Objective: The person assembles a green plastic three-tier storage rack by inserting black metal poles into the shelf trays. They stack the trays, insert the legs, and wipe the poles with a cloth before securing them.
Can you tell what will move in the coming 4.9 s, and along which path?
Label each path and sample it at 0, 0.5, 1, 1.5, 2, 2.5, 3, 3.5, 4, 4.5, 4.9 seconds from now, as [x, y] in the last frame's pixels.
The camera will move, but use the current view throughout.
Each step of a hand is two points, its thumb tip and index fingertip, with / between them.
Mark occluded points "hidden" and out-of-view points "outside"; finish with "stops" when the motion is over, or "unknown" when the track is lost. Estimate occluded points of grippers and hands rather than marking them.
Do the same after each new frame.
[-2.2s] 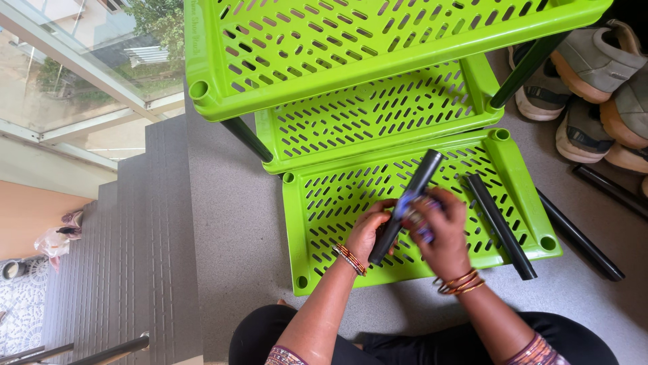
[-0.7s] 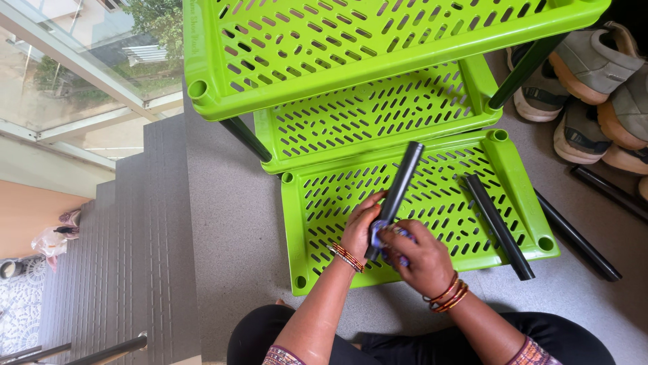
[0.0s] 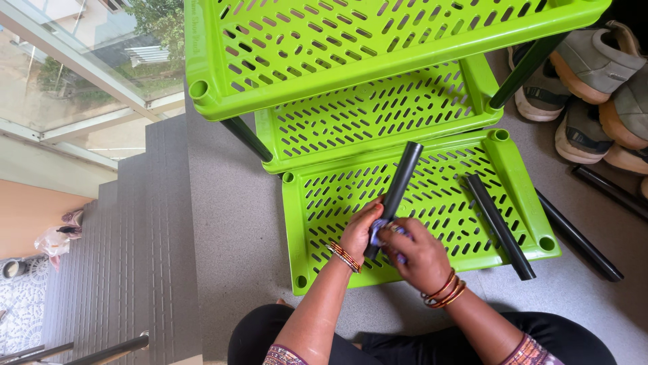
black pole: [393, 200] [412, 215] [392, 200] [411, 216] [405, 210] [398, 206] [410, 218] [391, 202] [410, 209] [408, 212] [397, 202]
purple patterned cloth: [384, 237] [453, 197] [383, 242] [446, 203] [421, 210] [393, 231] [453, 198] [375, 248] [429, 206] [430, 202] [385, 234]
left hand: [381, 207]/[390, 196] [399, 216]/[408, 205] [378, 202]/[387, 194] [398, 220]/[405, 211] [389, 212]/[399, 206] [382, 204]/[392, 197] [397, 219]/[405, 213] [377, 204]/[386, 197] [394, 216]/[404, 207] [391, 216]/[403, 203] [382, 207]/[392, 196]
right hand: [394, 248]/[383, 229] [446, 195]/[453, 181] [390, 254]/[382, 235] [436, 205]/[443, 191] [421, 219]/[422, 200] [397, 244]/[391, 226] [444, 201]/[451, 186] [388, 260]/[375, 243] [416, 222]/[425, 195] [426, 212]/[431, 193] [385, 245]/[386, 230]

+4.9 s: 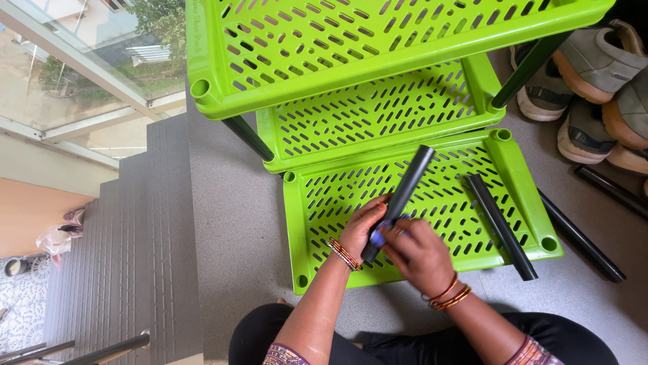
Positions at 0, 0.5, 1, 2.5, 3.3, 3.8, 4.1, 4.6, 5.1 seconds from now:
black pole: [398, 204] [415, 220] [396, 205] [390, 199] [394, 206] [407, 213] [386, 199] [413, 222] [392, 203]
purple patterned cloth: [386, 235] [453, 200] [384, 237] [373, 244] [385, 231] [431, 204] [373, 250] [464, 198] [384, 236]
left hand: [383, 208]/[393, 197] [398, 221]/[408, 214] [383, 207]/[392, 199] [379, 210]/[387, 196] [383, 207]/[391, 199] [393, 215]/[402, 210] [375, 202]/[382, 197] [398, 219]/[407, 217] [378, 205]/[387, 203]
right hand: [386, 246]/[387, 231] [444, 199]/[453, 189] [385, 245]/[386, 230] [378, 255]/[374, 242] [393, 241]/[390, 227] [430, 209]/[436, 199] [379, 259]/[375, 244] [460, 192]/[470, 185] [385, 250]/[381, 236]

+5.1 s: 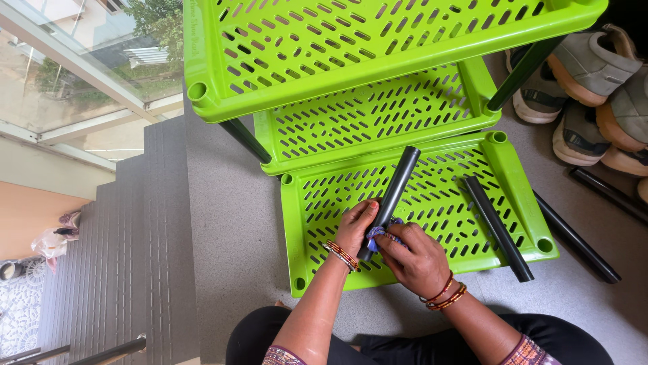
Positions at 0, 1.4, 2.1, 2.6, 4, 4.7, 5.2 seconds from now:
black pole: [390, 203] [408, 221] [407, 224] [407, 219] [374, 202] [394, 204] [383, 198]
purple patterned cloth: [382, 236] [439, 202] [458, 199] [426, 213] [372, 249] [378, 247] [379, 241]
left hand: [376, 205]/[384, 203] [396, 222]/[402, 214] [397, 223]/[408, 217] [398, 227]/[404, 216] [365, 200]/[372, 195] [382, 204]/[388, 204] [371, 201]/[378, 201]
right hand: [383, 250]/[379, 237] [436, 206]/[441, 196] [451, 195]/[458, 187] [433, 207]/[440, 198] [380, 260]/[370, 243] [382, 261]/[372, 245] [396, 259]/[376, 230]

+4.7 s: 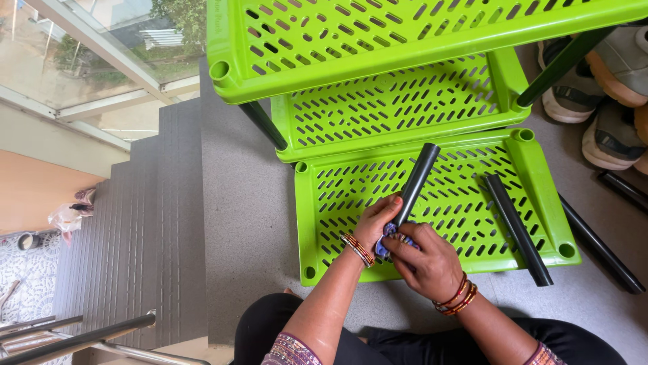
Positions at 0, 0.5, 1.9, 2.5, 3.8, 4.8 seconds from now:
black pole: [408, 199] [397, 192] [403, 198] [401, 199] [418, 220] [397, 200]
purple patterned cloth: [392, 241] [393, 235] [393, 234] [399, 228] [464, 198] [401, 252]
left hand: [396, 198]/[402, 198] [385, 194]/[392, 195] [391, 199]/[400, 203] [392, 199]/[399, 200] [409, 213]/[417, 219] [385, 191]/[398, 191]
right hand: [394, 256]/[386, 238] [409, 254]/[390, 223] [402, 253]/[392, 230] [405, 244]/[399, 221] [449, 207]/[458, 188] [405, 265]/[397, 248]

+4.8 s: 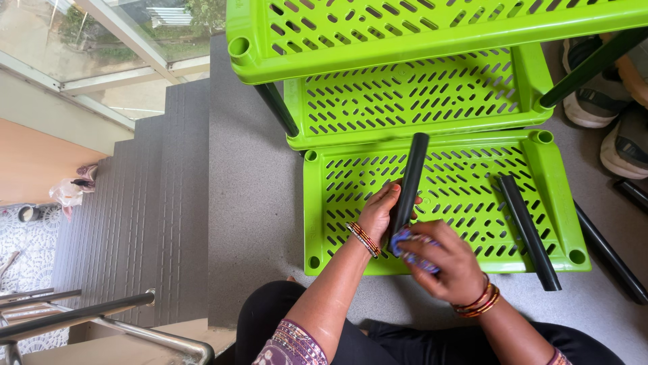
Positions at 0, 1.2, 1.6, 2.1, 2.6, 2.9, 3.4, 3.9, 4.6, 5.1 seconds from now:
black pole: [407, 195] [434, 215] [422, 205] [436, 198] [438, 200] [437, 201] [438, 203] [439, 199] [427, 200] [430, 214]
purple patterned cloth: [410, 247] [483, 201] [421, 223] [437, 207] [436, 208] [448, 200] [444, 203] [463, 195] [449, 204] [483, 203]
left hand: [395, 185]/[408, 186] [421, 210]/[429, 212] [413, 208]/[419, 201] [422, 234]/[419, 191] [422, 234]/[417, 188] [423, 237]/[420, 189] [422, 236]/[422, 191] [426, 233]/[422, 190] [419, 214]/[421, 194] [413, 215]/[429, 202]
right hand: [413, 261]/[406, 243] [466, 208]/[477, 188] [425, 237]/[423, 217] [437, 222]/[437, 201] [438, 223]/[436, 201] [446, 215]/[447, 193] [443, 222]/[442, 194] [454, 205]/[461, 181] [437, 212]/[447, 192] [473, 197]/[488, 180]

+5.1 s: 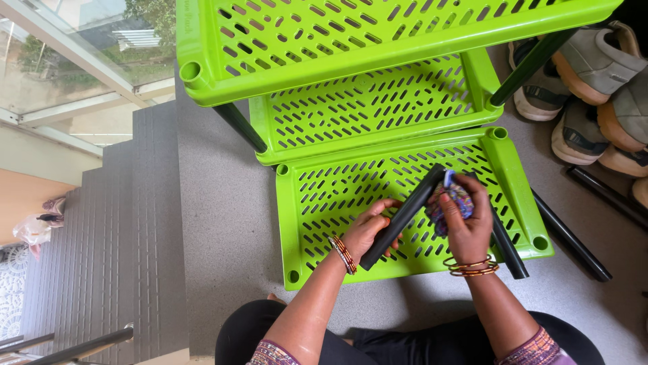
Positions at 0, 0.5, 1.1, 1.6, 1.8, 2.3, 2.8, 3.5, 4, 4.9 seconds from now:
black pole: [403, 217] [398, 207] [368, 190] [356, 188] [364, 186] [392, 196] [410, 235] [403, 215] stops
purple patterned cloth: [450, 203] [422, 209] [377, 251] [375, 249] [383, 250] [424, 246] [380, 281] [387, 250] [396, 243] [431, 222]
left hand: [387, 220]/[401, 206] [393, 220]/[397, 202] [359, 197]/[370, 193] [349, 191]/[364, 185] [358, 192]/[365, 183] [381, 240]/[369, 196] [374, 263]/[373, 234] [367, 257]/[365, 231] [367, 257]/[375, 234] [379, 256]/[374, 228]
right hand: [440, 198]/[452, 181] [412, 215]/[421, 196] [377, 259]/[371, 239] [378, 259]/[367, 240] [383, 256]/[374, 240] [417, 247]/[442, 217] [391, 296]/[386, 276] [410, 272]/[391, 251] [411, 271]/[398, 241] [434, 250]/[432, 221]

